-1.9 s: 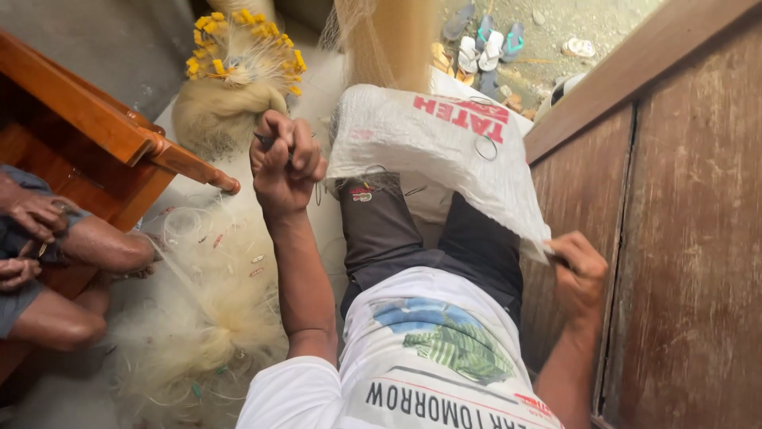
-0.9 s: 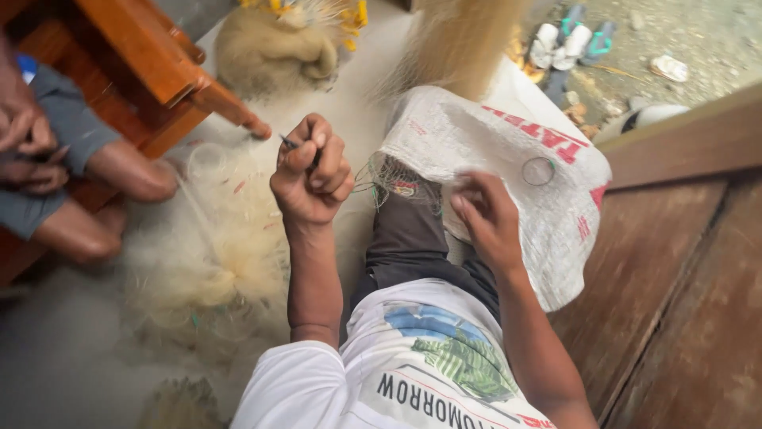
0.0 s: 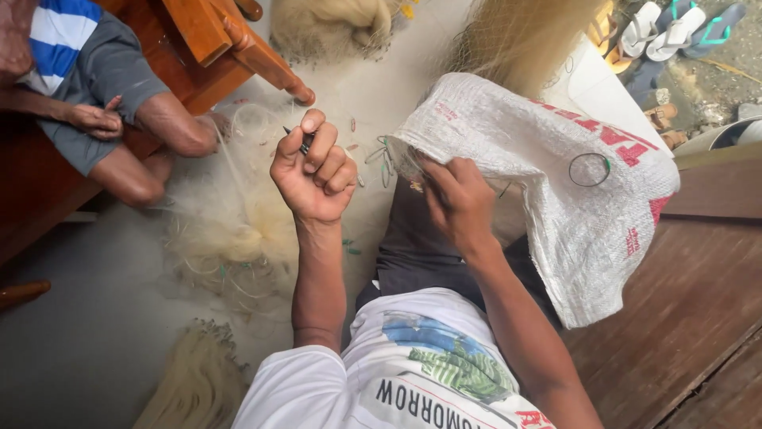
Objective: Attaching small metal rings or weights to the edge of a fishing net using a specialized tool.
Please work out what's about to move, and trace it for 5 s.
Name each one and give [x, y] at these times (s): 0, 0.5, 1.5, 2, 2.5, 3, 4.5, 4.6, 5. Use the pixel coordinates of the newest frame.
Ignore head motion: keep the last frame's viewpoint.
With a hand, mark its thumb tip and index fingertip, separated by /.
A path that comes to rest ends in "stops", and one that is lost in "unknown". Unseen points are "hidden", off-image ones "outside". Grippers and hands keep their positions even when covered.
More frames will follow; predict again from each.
black netting needle: [302, 142] [324, 143] [359, 159] [359, 156] [360, 156] [364, 155] [399, 135] [412, 134] hidden
tan mesh fishing net with rings: [411, 169] [419, 208] [437, 187] [432, 192] [431, 194] [433, 193] [434, 171] [442, 163] [493, 165]
left hand: [294, 131]/[303, 128] [332, 139]/[334, 136] [399, 175]/[397, 148] [393, 175]/[396, 144] [392, 175]/[396, 148] [397, 174]/[400, 148] [368, 107]/[424, 93] [375, 109]/[430, 81] [444, 139]/[447, 93]
right hand: [422, 179]/[423, 165] [454, 269]/[455, 275] [462, 286]/[473, 286] [471, 286]/[487, 286] [477, 285]/[485, 285] [483, 284]/[491, 285] [516, 221]/[524, 202] [524, 200]/[537, 182] [514, 158]/[500, 154]

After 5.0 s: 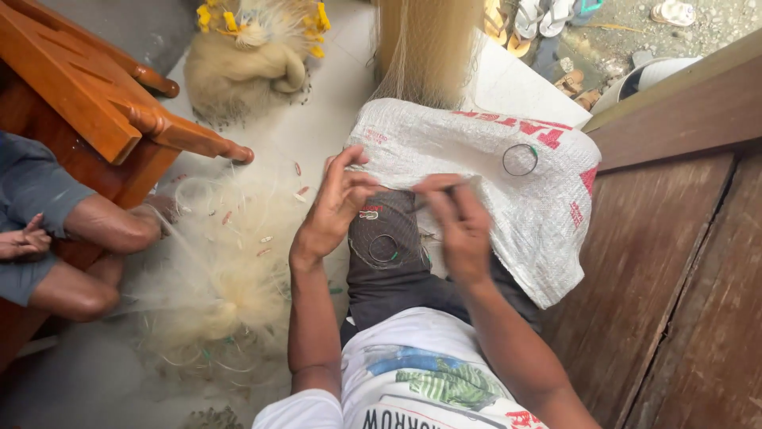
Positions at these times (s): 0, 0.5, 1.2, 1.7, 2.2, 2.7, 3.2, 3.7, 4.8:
white woven sack with red lettering: [500, 167] [500, 167] [500, 167] [495, 170] [500, 182] [442, 161] stops
black netting needle: hidden hidden hidden hidden hidden [369, 199] [436, 191] [506, 114] hidden
tan mesh fishing net with rings: [391, 226] [372, 218] [362, 212] [359, 200] [340, 192] [365, 174] [376, 141] [385, 137] [393, 116]
left hand: [364, 191]/[361, 145] [360, 223]/[368, 214] [338, 185]/[340, 161] [261, 194]/[299, 142] [296, 178]/[314, 183] [301, 177]/[345, 171] [344, 143]/[350, 149] [355, 182]/[364, 187] [327, 127]/[343, 133]
right hand: [430, 194]/[418, 193] [382, 251]/[385, 237] [378, 230]/[384, 212] [398, 167]/[400, 154] [353, 201]/[368, 164] [352, 212]/[357, 200] [425, 207]/[433, 175] [480, 108]/[492, 87] [492, 84]/[492, 82]

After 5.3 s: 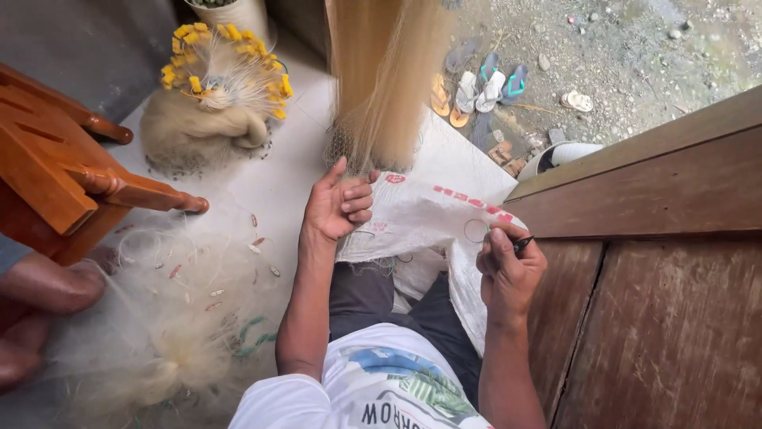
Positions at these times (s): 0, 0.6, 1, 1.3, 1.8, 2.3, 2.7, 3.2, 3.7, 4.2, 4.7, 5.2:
black netting needle: [520, 243] [490, 228] [493, 230] [481, 228] [473, 222] [483, 222] [477, 215] [485, 210] [404, 189] [406, 186] [403, 186] [397, 191]
tan mesh fishing net with rings: [369, 173] [333, 170] [333, 173] [324, 177] [321, 183] [323, 178] [324, 184] [329, 189] [322, 182] [329, 180] [319, 170] [322, 173]
left hand: [340, 156]/[375, 174] [345, 192]/[317, 181] [338, 183]/[338, 176] [324, 190]/[324, 189] [302, 181]/[320, 170] [331, 190]/[323, 182] [334, 197]/[332, 189] [344, 203]/[340, 192] [347, 195]/[338, 185] [352, 191]/[343, 181] [335, 176]/[332, 169] [346, 183]/[338, 185]
right hand: [499, 231]/[498, 224] [473, 217]/[471, 214] [477, 216]/[475, 213] [466, 215]/[463, 215] [458, 210]/[455, 210] [469, 209]/[465, 208] [462, 204]/[459, 204] [463, 192]/[472, 183] [378, 191]/[379, 189] [380, 187]/[384, 188] [381, 184]/[381, 183] [366, 188]/[372, 188]

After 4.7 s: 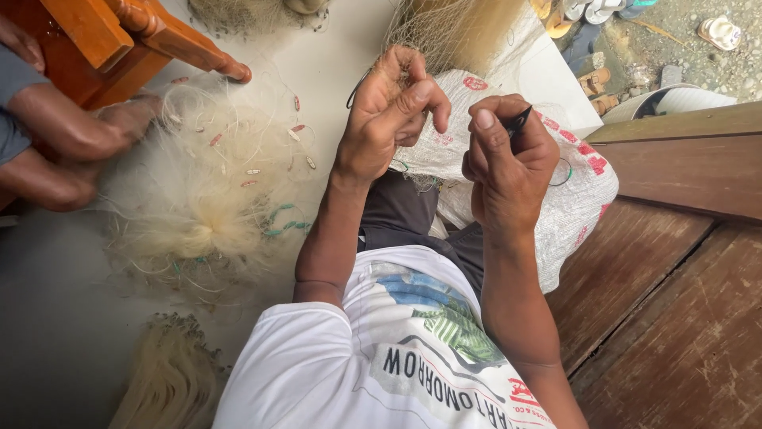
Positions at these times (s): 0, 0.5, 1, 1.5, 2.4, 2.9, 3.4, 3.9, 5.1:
black netting needle: [516, 123] [501, 127] [486, 131] [480, 138] [479, 149] [480, 149] [482, 149] [489, 148] [574, 103]
tan mesh fishing net with rings: [402, 77] [404, 82] [415, 105] [411, 116] [405, 102] [403, 111] [405, 112] [409, 115] [416, 118]
left hand: [424, 90]/[421, 78] [434, 102]/[422, 103] [419, 90]/[411, 90] [421, 105]/[446, 72] [422, 113]/[434, 104] [431, 125]/[435, 115] [436, 124]/[440, 117] [438, 128]/[442, 121] [444, 132]/[463, 116]
right hand: [485, 114]/[483, 111] [460, 114]/[466, 116] [447, 120]/[453, 118] [437, 121]/[442, 122] [437, 130]/[438, 129] [434, 133]/[438, 131] [440, 132]/[441, 128] [450, 133]/[450, 130] [641, 89]/[541, 127]

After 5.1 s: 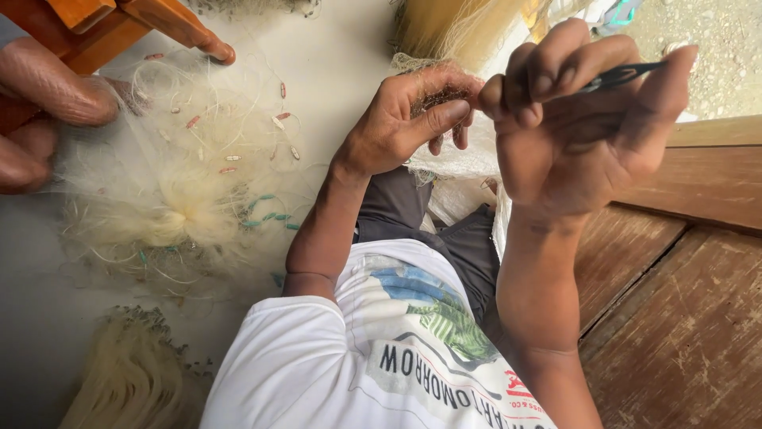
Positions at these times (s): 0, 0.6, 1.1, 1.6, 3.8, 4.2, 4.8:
black netting needle: [613, 77] [502, 68] [499, 71] [563, 135] hidden hidden [486, 118]
tan mesh fishing net with rings: [435, 98] [438, 106] [430, 102] [433, 103] [424, 109] [426, 111] [423, 116]
left hand: [463, 114]/[482, 98] [476, 135]/[480, 110] [474, 123]/[476, 111] [469, 121]/[473, 116] [458, 127]/[462, 120] [460, 129]/[462, 123] [463, 137]/[466, 130]
right hand: [685, 63]/[576, 102] [523, 67]/[475, 68] [544, 31]/[504, 51] [509, 119]/[517, 105] unknown

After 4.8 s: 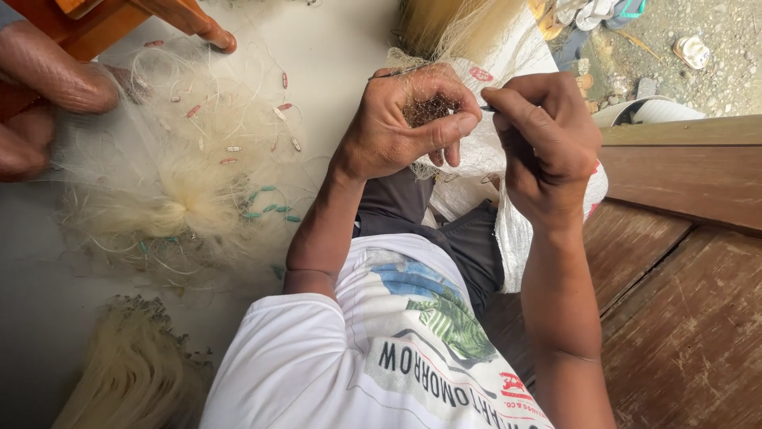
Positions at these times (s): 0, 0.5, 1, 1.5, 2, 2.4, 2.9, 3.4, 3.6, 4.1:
black netting needle: [492, 110] [489, 114] [500, 111] [455, 128] [492, 144] [505, 133] [581, 182] [656, 257] [653, 268] hidden
left hand: [467, 129]/[471, 122] [470, 126]/[467, 123] [469, 121]/[467, 113] [465, 109]/[470, 102] [466, 118]/[468, 116] [461, 123]/[462, 117] [454, 118]/[454, 116] [458, 115]/[461, 113] [457, 118]/[459, 112] [454, 121]/[456, 116]
right hand: [496, 119]/[486, 94] [495, 127]/[487, 102] [502, 109]/[518, 73] [406, 164]/[413, 164] [490, 155]/[495, 131] [506, 139]/[515, 116] [609, 223]/[627, 207] [672, 271]/[673, 258] [667, 284]/[666, 265] [617, 297]/[606, 283]

